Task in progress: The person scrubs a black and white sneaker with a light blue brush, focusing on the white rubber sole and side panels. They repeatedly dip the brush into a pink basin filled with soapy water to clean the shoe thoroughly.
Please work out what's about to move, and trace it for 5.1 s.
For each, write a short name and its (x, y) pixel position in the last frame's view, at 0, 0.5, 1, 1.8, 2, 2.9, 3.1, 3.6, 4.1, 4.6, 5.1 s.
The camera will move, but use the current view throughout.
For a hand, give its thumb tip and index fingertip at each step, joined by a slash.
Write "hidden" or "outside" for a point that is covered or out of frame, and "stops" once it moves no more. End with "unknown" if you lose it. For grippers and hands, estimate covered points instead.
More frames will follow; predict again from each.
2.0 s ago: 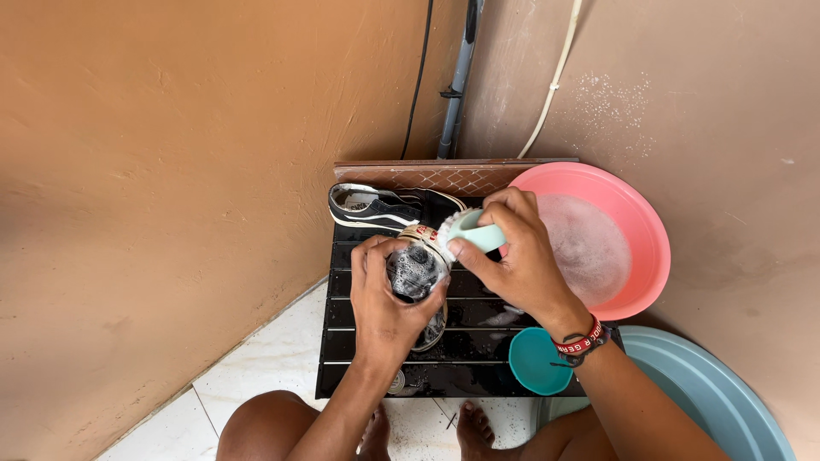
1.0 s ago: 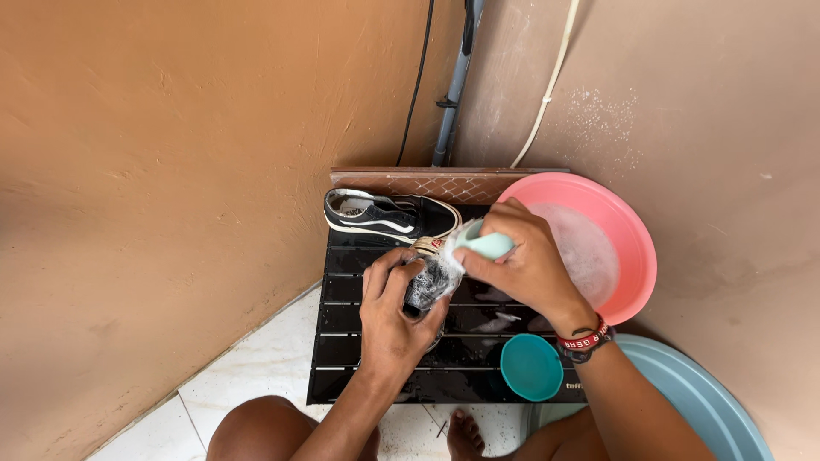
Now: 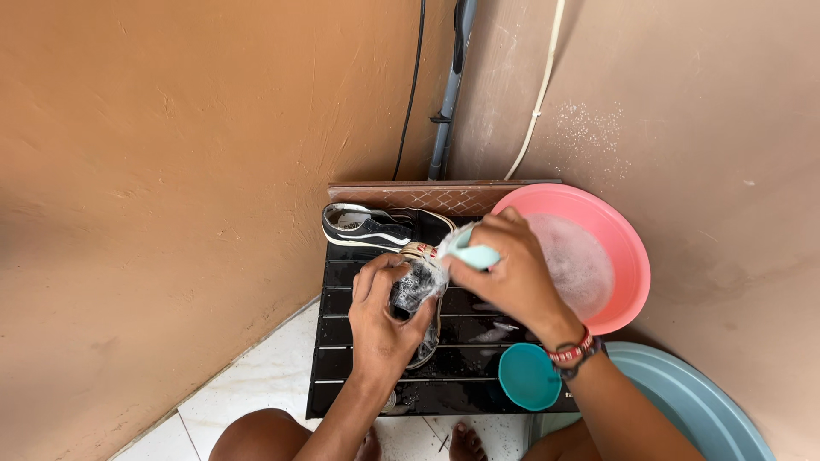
black and white sneaker: (418, 292) (431, 294) (421, 304) (411, 294) (405, 296) (398, 329) (400, 331) (403, 334) (405, 330) (392, 334) (404, 330)
light blue scrub brush: (466, 251) (480, 247) (470, 261) (446, 297) (448, 268) (437, 297) (437, 298) (436, 304) (441, 283) (426, 320) (442, 278)
left hand: (428, 298)/(410, 273) (438, 311)/(426, 278) (423, 309)/(423, 261) (410, 290)/(408, 249) (404, 293)/(402, 251) (391, 278)/(402, 291) (392, 280)/(400, 294) (393, 286)/(400, 301) (388, 284)/(396, 298) (389, 283)/(393, 299) (385, 278)/(391, 295)
right hand: (443, 261)/(461, 258) (459, 251)/(483, 256) (449, 282)/(472, 274) (427, 314)/(447, 304) (429, 285)/(451, 278) (421, 321)/(443, 298) (414, 316)/(437, 296) (414, 330)/(433, 303) (424, 290)/(441, 278) (400, 345)/(423, 316) (427, 277)/(444, 272)

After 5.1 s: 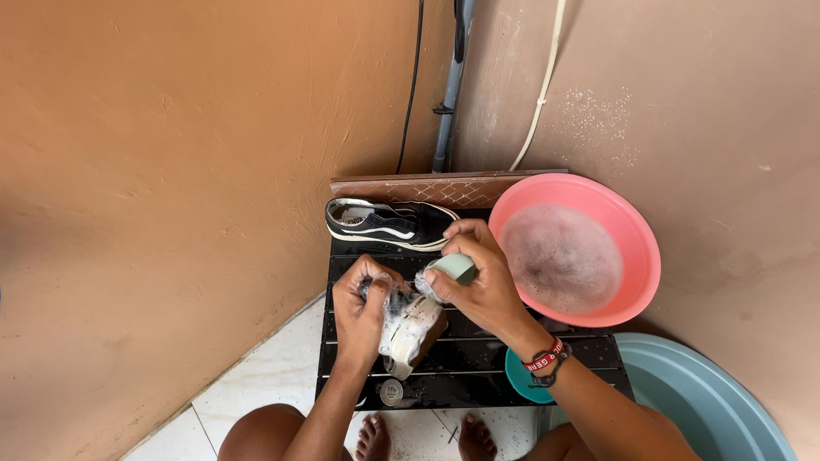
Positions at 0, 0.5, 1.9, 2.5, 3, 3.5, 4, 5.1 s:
black and white sneaker: (409, 327) (396, 330) (406, 330) (394, 318) (397, 325) (398, 328) (397, 327) (395, 299)
light blue scrub brush: (445, 273) (430, 306) (438, 289) (423, 319) (425, 322) (430, 296) (428, 319) (403, 355)
left hand: (388, 275)/(394, 292) (384, 276)/(389, 289) (390, 278)/(398, 291) (384, 270)/(388, 285) (388, 272)/(390, 291) (384, 266)/(381, 288) (386, 270)/(385, 294) (379, 262)/(375, 289)
right hand: (430, 273)/(447, 267) (406, 328)/(425, 305) (411, 305)/(422, 278) (396, 351)/(405, 315) (401, 361)/(411, 330) (398, 327)/(419, 300) (396, 356)/(416, 329) (380, 391)/(403, 367)

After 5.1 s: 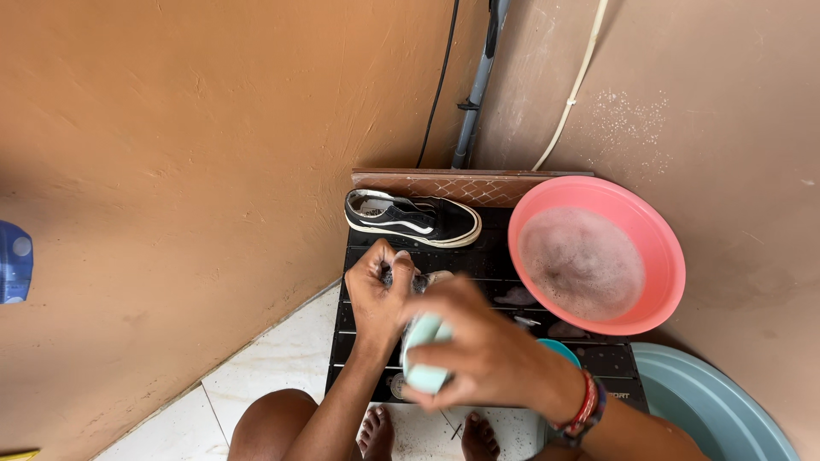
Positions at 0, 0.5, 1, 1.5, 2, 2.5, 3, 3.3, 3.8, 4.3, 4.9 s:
black and white sneaker: (416, 292) (418, 325) (420, 298) (418, 289) (414, 287) (422, 301) (433, 281) (439, 293) (448, 303) (448, 303) (440, 304)
light blue scrub brush: (425, 350) (456, 289) (429, 343) (416, 361) (445, 313) (491, 249) (482, 244) (474, 258) (479, 269) (477, 265) (471, 275)
left hand: (402, 254)/(396, 281) (404, 255)/(399, 283) (393, 246)/(382, 275) (388, 242)/(392, 261) (385, 237)/(381, 262) (413, 241)/(400, 260) (448, 296)/(432, 253) (455, 303)/(437, 268) (466, 306)/(443, 272) (467, 310)/(434, 278) (460, 308)/(429, 271)
right hand: (400, 384)/(426, 361) (417, 308)/(448, 295) (399, 360)/(424, 352) (400, 375)/(411, 378) (427, 319)/(448, 315) (486, 238)/(490, 236) (484, 226)/(485, 239) (462, 260)/(477, 258) (461, 280)/(477, 268) (465, 256)/(468, 257) (458, 273)/(463, 264)

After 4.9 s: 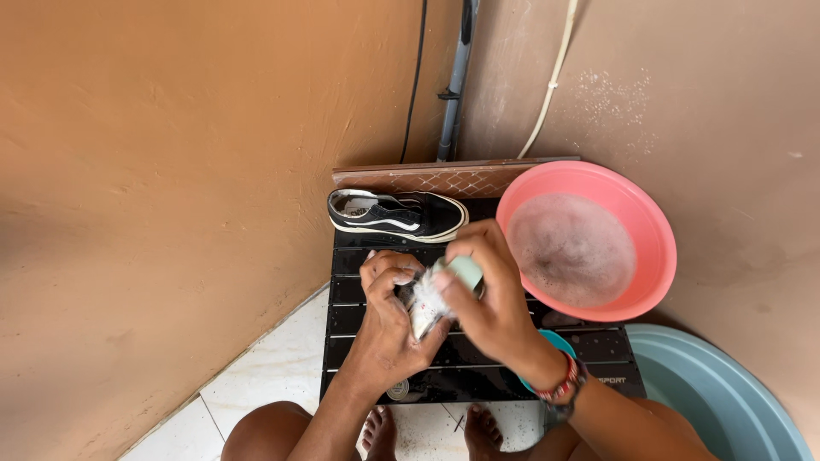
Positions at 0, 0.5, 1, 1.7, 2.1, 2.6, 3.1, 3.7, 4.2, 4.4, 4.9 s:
black and white sneaker: (424, 309) (432, 305) (419, 311) (424, 307) (427, 305) (429, 302) (417, 299) (443, 318) (427, 361) (433, 342) (443, 320)
light blue scrub brush: (454, 278) (460, 260) (449, 294) (453, 280) (460, 272) (456, 254) (463, 244) (499, 236) (481, 261) (458, 270) (489, 302)
left hand: (447, 311)/(409, 277) (453, 313)/(417, 280) (438, 314)/(413, 287) (449, 308)/(411, 283) (449, 309)/(412, 280) (451, 308)/(413, 280) (441, 305)/(392, 278) (457, 339)/(438, 296) (455, 439)/(409, 398) (460, 414)/(417, 376) (465, 399)/(426, 355)
right hand: (439, 276)/(446, 266) (446, 253)/(453, 250) (426, 302)/(436, 282) (443, 286)/(441, 271) (452, 274)/(451, 265) (443, 256)/(452, 245) (453, 229)/(454, 232) (492, 209)/(490, 221) (467, 236)/(477, 249) (444, 263)/(461, 263) (476, 279)/(494, 297)

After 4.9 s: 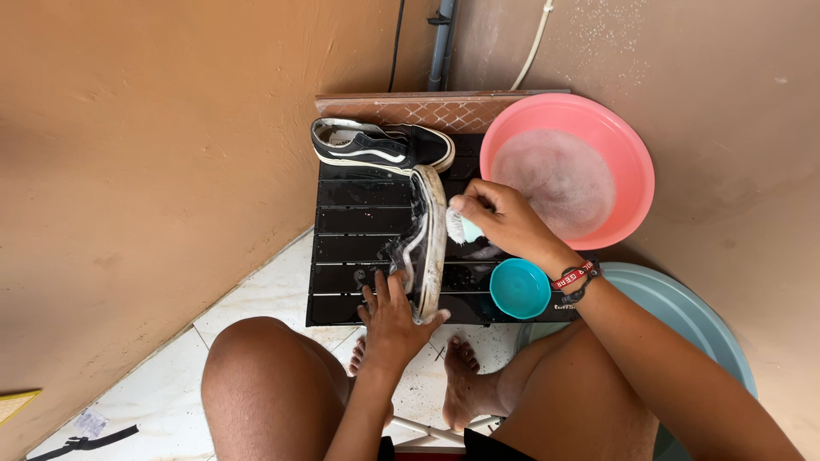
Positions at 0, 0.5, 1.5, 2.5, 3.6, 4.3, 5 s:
black and white sneaker: (423, 246) (419, 256) (408, 252) stops
light blue scrub brush: (465, 222) (459, 244) (434, 239) (425, 321) (424, 316) (428, 297) (424, 293)
left hand: (441, 318)/(405, 279) (414, 310)/(439, 221) (427, 229)/(424, 188) (425, 224)/(422, 189) (426, 215)/(420, 188) stops
right hand: (453, 199)/(470, 217) (447, 217)/(447, 238) (427, 270)/(438, 254) (420, 343)/(424, 325) (422, 339)/(424, 324) (425, 310)/(429, 300) (425, 311)/(425, 296)

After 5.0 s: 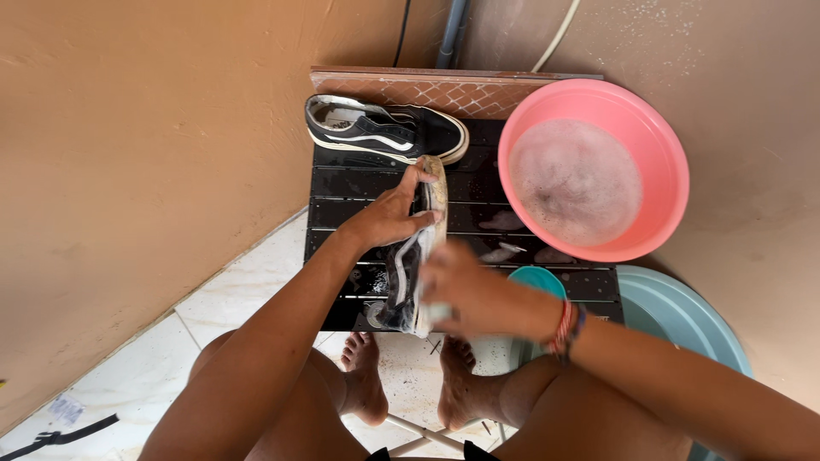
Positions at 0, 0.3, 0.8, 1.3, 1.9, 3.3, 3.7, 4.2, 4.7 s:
light blue scrub brush: (433, 305) (439, 260) (416, 348) (415, 331) (483, 215) (434, 319) (433, 323) (435, 316) (442, 258)
right hand: (433, 326)/(434, 308) (432, 282)/(438, 268) (419, 375)/(422, 372) (425, 349)/(417, 335) (472, 223)/(488, 227) (429, 346)/(432, 332) (428, 349)/(433, 337) (429, 342)/(426, 336) (434, 285)/(442, 271)

